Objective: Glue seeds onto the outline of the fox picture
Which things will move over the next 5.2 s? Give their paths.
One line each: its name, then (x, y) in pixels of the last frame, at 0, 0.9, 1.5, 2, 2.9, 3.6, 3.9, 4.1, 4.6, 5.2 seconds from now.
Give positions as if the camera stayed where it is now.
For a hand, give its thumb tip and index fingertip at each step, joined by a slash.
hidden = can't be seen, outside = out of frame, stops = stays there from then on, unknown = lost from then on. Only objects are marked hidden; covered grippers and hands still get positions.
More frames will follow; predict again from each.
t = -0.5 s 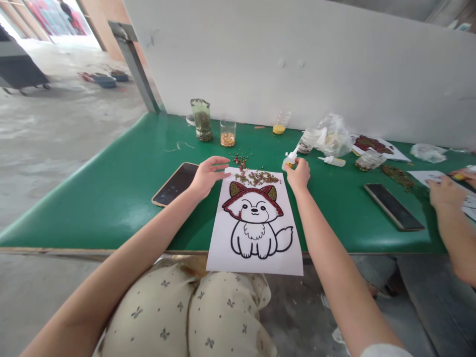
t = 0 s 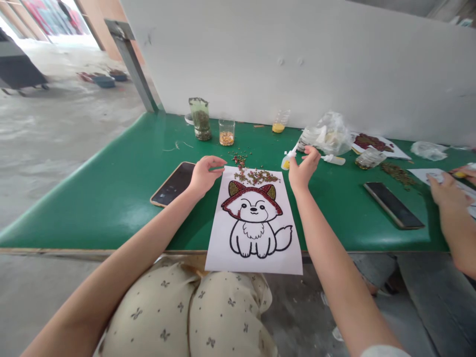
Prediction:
left hand: (226, 173)/(224, 165) (228, 172)/(223, 162) (220, 176)/(229, 173) (213, 171)/(222, 164) (220, 171)/(228, 167) (220, 171)/(227, 168) (221, 171)/(228, 169) (221, 172)/(228, 170) stops
right hand: (295, 159)/(302, 149) (282, 161)/(278, 158) (277, 169)/(269, 173) (266, 176)/(267, 179) (265, 178)/(264, 181) (267, 180)/(268, 184) (267, 181)/(269, 184) (267, 182)/(268, 185) (253, 182)/(255, 185) (241, 203)/(242, 204)

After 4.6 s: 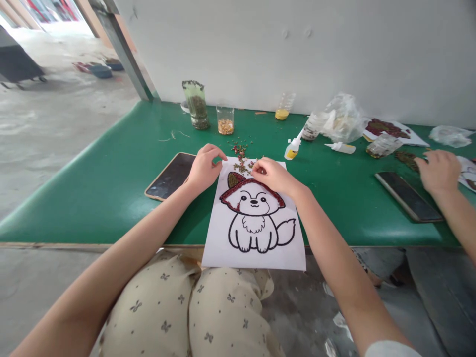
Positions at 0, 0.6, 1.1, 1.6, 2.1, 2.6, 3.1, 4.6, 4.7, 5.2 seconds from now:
right hand: (253, 173)/(256, 176) (240, 195)/(241, 196) (240, 197)/(242, 198) (247, 198)/(246, 200) (244, 199)/(244, 201) (244, 199)/(243, 201) (244, 199)/(243, 202) (274, 167)/(258, 160) (272, 167)/(256, 162) (264, 169)/(247, 166)

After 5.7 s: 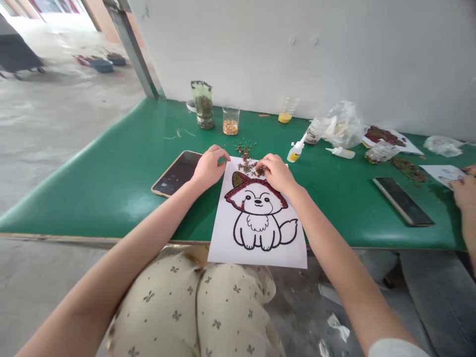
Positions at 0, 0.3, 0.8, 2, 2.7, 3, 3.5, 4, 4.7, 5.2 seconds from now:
right hand: (268, 169)/(256, 171) (265, 169)/(260, 172) (263, 172)/(260, 173) (254, 190)/(255, 192) (256, 191)/(255, 193) (252, 192)/(252, 194) (247, 191)/(248, 195) (246, 192)/(247, 196) (246, 194)/(247, 198) (247, 196)/(246, 199)

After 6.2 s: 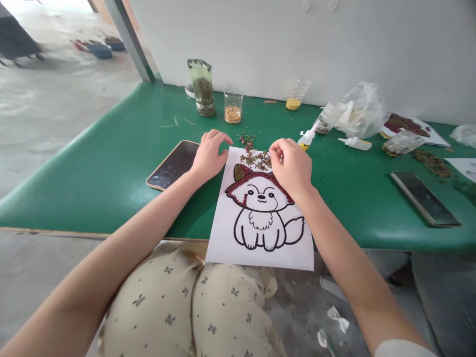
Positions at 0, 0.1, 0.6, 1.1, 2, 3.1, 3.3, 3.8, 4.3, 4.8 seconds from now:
left hand: (224, 151)/(231, 146) (223, 152)/(232, 144) (224, 153)/(232, 150) (225, 155)/(240, 155) stops
right hand: (275, 151)/(270, 155) (277, 153)/(270, 156) (264, 160)/(249, 157) (264, 161)/(250, 157) (277, 158)/(265, 163) (292, 161)/(283, 155) (292, 161)/(284, 154) (293, 156)/(282, 155) (280, 157)/(275, 161) (280, 158)/(276, 162)

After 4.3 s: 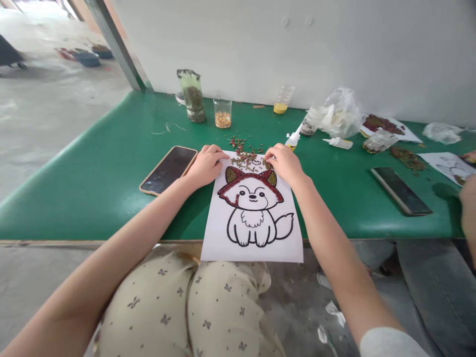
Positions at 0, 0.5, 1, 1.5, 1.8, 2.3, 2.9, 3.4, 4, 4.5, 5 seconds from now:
right hand: (270, 159)/(265, 163) (269, 160)/(266, 164) (269, 160)/(266, 164) (245, 178)/(245, 181) (244, 185)/(242, 188) (250, 185)/(245, 187) (248, 185)/(243, 188) (249, 183)/(247, 185) (245, 185)/(243, 188) (246, 184)/(246, 186) (244, 186)/(243, 189)

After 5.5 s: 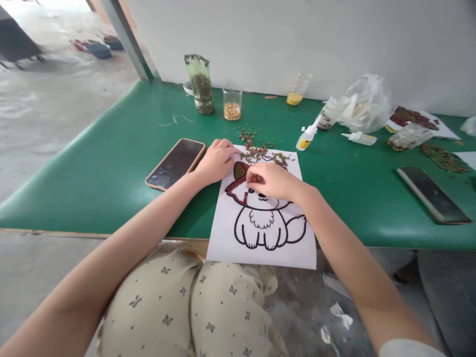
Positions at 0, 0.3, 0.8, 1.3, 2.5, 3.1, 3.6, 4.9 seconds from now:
right hand: (250, 186)/(251, 186) (253, 183)/(252, 186) (255, 183)/(255, 186) (256, 183)/(254, 187) (251, 183)/(253, 186) (251, 185)/(252, 188) (250, 186)/(251, 189) (317, 114)/(340, 105)

